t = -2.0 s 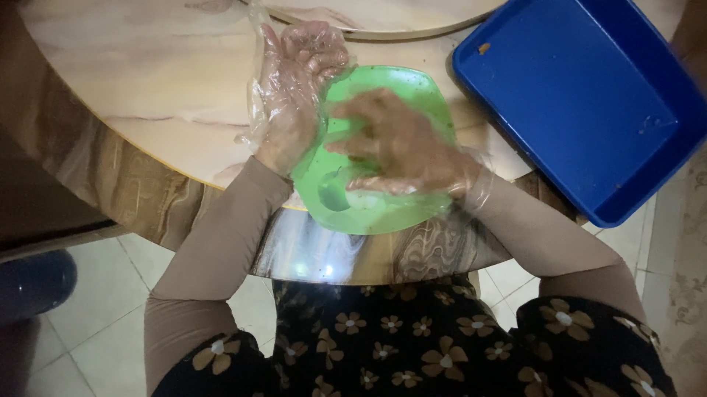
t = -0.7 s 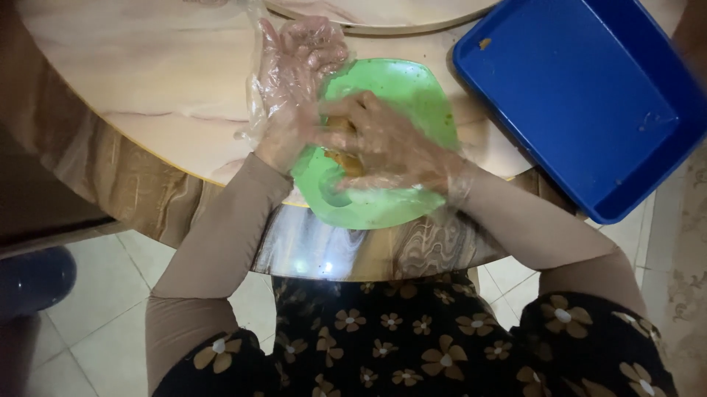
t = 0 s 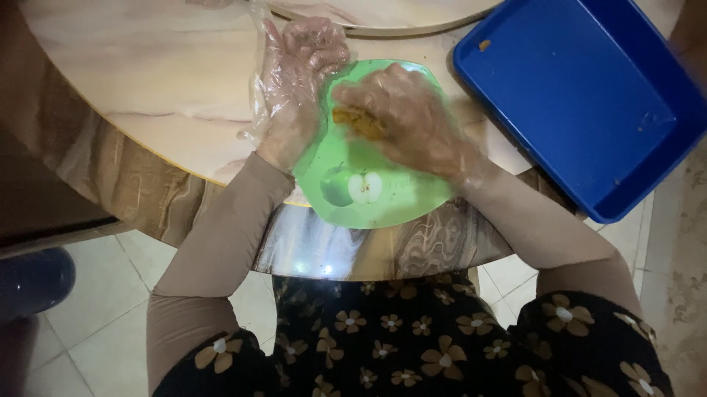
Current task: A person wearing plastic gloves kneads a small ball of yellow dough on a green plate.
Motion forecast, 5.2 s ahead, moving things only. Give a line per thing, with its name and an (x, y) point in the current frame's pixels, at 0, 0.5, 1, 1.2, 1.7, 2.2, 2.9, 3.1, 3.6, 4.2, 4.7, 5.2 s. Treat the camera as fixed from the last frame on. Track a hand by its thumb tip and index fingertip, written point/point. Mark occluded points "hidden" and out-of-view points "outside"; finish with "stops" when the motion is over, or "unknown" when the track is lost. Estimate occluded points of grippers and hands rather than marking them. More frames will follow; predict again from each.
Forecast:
yellow dough ball: (362, 120) (354, 145) (364, 115) (377, 120) (371, 128) (365, 135) (354, 153) (351, 147) (364, 126) (349, 151) (351, 125) (359, 127)
left hand: (265, 22)/(324, 26) (266, 21)/(322, 23) (266, 23)/(325, 27) (267, 21)/(327, 27) (266, 22)/(314, 30) (266, 22)/(325, 24) (266, 23)/(319, 26) (266, 26)/(316, 24) (265, 23)/(323, 25) (264, 26)/(317, 23) (273, 24)/(331, 29) (369, 168)/(371, 75)
right hand: (340, 130)/(337, 92) (340, 146)/(317, 123) (365, 138)/(344, 92) (356, 127)/(377, 121) (330, 174)/(345, 143) (324, 146)/(357, 142) (334, 182)/(326, 141) (335, 157)/(340, 142) (343, 166)/(340, 112) (326, 140)/(334, 139) (349, 143)/(357, 122) (355, 158)/(340, 117)

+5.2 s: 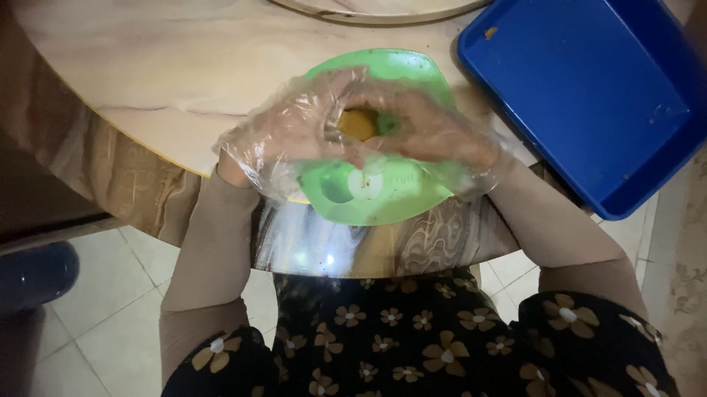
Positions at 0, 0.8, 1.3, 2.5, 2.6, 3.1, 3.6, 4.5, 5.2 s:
yellow dough ball: (357, 122) (363, 116) (347, 128) (371, 115) (370, 115) (360, 140) (369, 132) (377, 119) (383, 115)
left hand: (367, 165)/(369, 67) (346, 129)/(361, 87) (308, 102)/(325, 92) (339, 124)/(351, 122) (336, 110)/(340, 117) (353, 130)/(365, 106) (333, 124)/(349, 106) (361, 150)/(375, 110) (353, 117)/(360, 109)
right hand: (352, 155)/(337, 112) (347, 128)/(338, 112) (378, 106)/(384, 109) (381, 122)/(372, 113) (373, 115)/(380, 113) (389, 132)/(353, 99) (355, 122)/(360, 128) (403, 145)/(362, 97) (375, 116)/(382, 111)

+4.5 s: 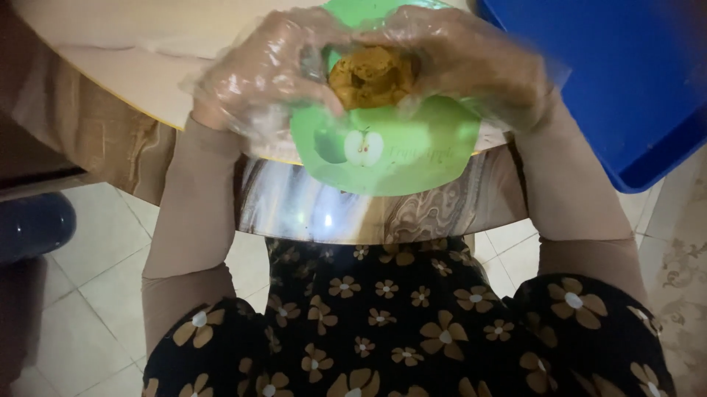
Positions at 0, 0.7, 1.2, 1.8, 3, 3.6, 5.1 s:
yellow dough ball: (371, 77) (378, 73) (368, 91) (371, 80) (369, 76) (368, 94) (382, 89)
left hand: (352, 114)/(369, 66) (343, 73)/(352, 64) (354, 35)/(336, 70) (356, 85)/(337, 91) (368, 82)/(339, 90) (325, 121)/(353, 113) (368, 107)/(338, 94)
right hand: (399, 109)/(354, 49) (370, 73)/(378, 67) (360, 74)/(353, 81) (354, 73)/(375, 66) (358, 89)/(384, 60) (368, 81)/(348, 59) (401, 147)/(368, 76)

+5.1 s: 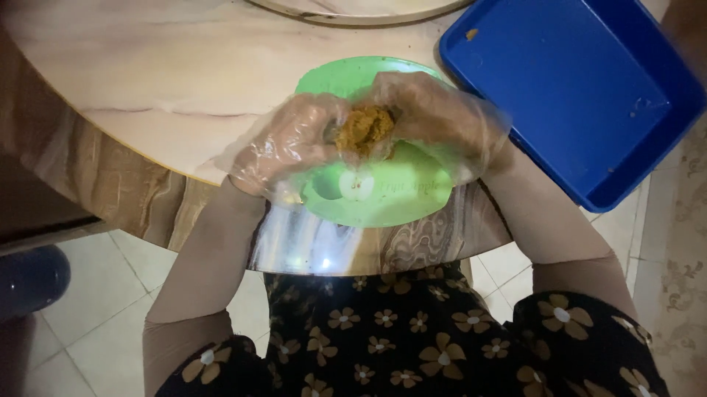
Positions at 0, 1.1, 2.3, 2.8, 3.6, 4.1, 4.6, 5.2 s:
yellow dough ball: (363, 130) (363, 129) (342, 145) (358, 114) (370, 146) (372, 128) (375, 137) (368, 113)
left hand: (353, 146)/(327, 137) (359, 148)/(359, 119) (294, 172)/(307, 143) (298, 147)/(319, 99) (299, 122)/(321, 105) (299, 178)/(316, 118) (304, 141)/(319, 103) (332, 134)/(330, 115)
right hand: (382, 176)/(350, 120) (370, 150)/(354, 125) (335, 148)/(319, 125) (338, 127)/(322, 101) (371, 133)/(363, 140) (356, 116)/(353, 125) (362, 154)/(375, 132) (349, 130)/(342, 121)

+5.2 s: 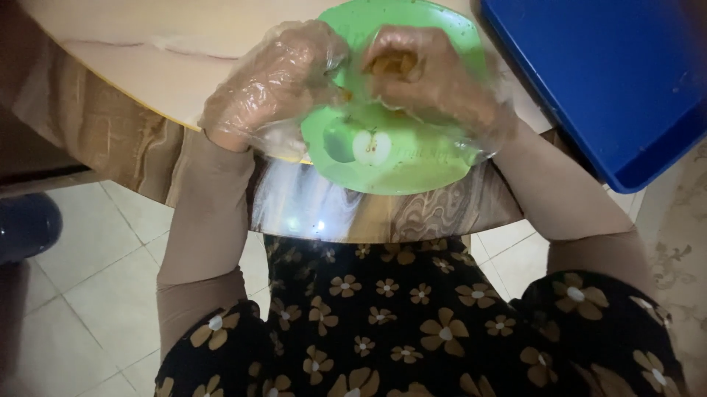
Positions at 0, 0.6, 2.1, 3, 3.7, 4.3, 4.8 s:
yellow dough ball: (392, 67) (391, 82) (358, 79) (393, 96) (382, 136) (370, 151) (370, 142)
green plate with apple print: (394, 96) (400, 95) (394, 102) (394, 102) (394, 102) (390, 96) (395, 140)
left hand: (347, 90)/(346, 67) (360, 75)/(360, 50) (281, 17)/outside (281, 26)/(288, 0) (275, 24)/outside (277, 8)/outside (321, 30)/(338, 20)
right hand: (368, 87)/(361, 75) (356, 95)/(353, 76) (319, 90)/(320, 95) (371, 76)/(371, 88) (334, 111)/(373, 81) (353, 203)/(339, 177) (343, 131)/(349, 138)

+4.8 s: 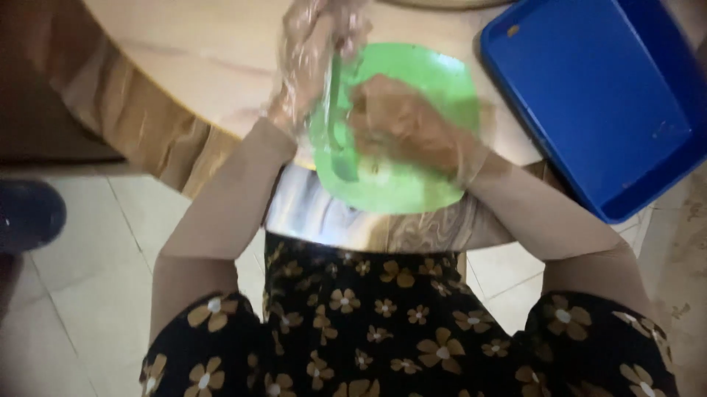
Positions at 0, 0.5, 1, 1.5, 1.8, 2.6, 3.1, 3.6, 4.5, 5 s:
yellow dough ball: (370, 124) (379, 79) (393, 109) (388, 107) (391, 92) (383, 149) (394, 125) (373, 114) (388, 130) (378, 129)
green plate with apple print: (393, 128) (384, 113) (388, 113) (391, 108) stops
left hand: (336, 25)/(351, 16) (340, 31)/(374, 12) (359, 24)/(377, 19) (366, 28)/(349, 33) (387, 25)/(354, 37) (368, 16)/(368, 36) (370, 25)/(364, 39) (367, 22)/(352, 36) (387, 25)/(362, 45) (383, 20)/(362, 45)
right hand: (346, 110)/(352, 118) (353, 82)/(350, 70) (384, 113)/(375, 96) (364, 126)/(363, 99) (366, 90)/(365, 104) (356, 167)/(354, 147) (371, 132)/(372, 130) (354, 132)/(342, 101) (360, 113)/(370, 111) (353, 156)/(361, 119)

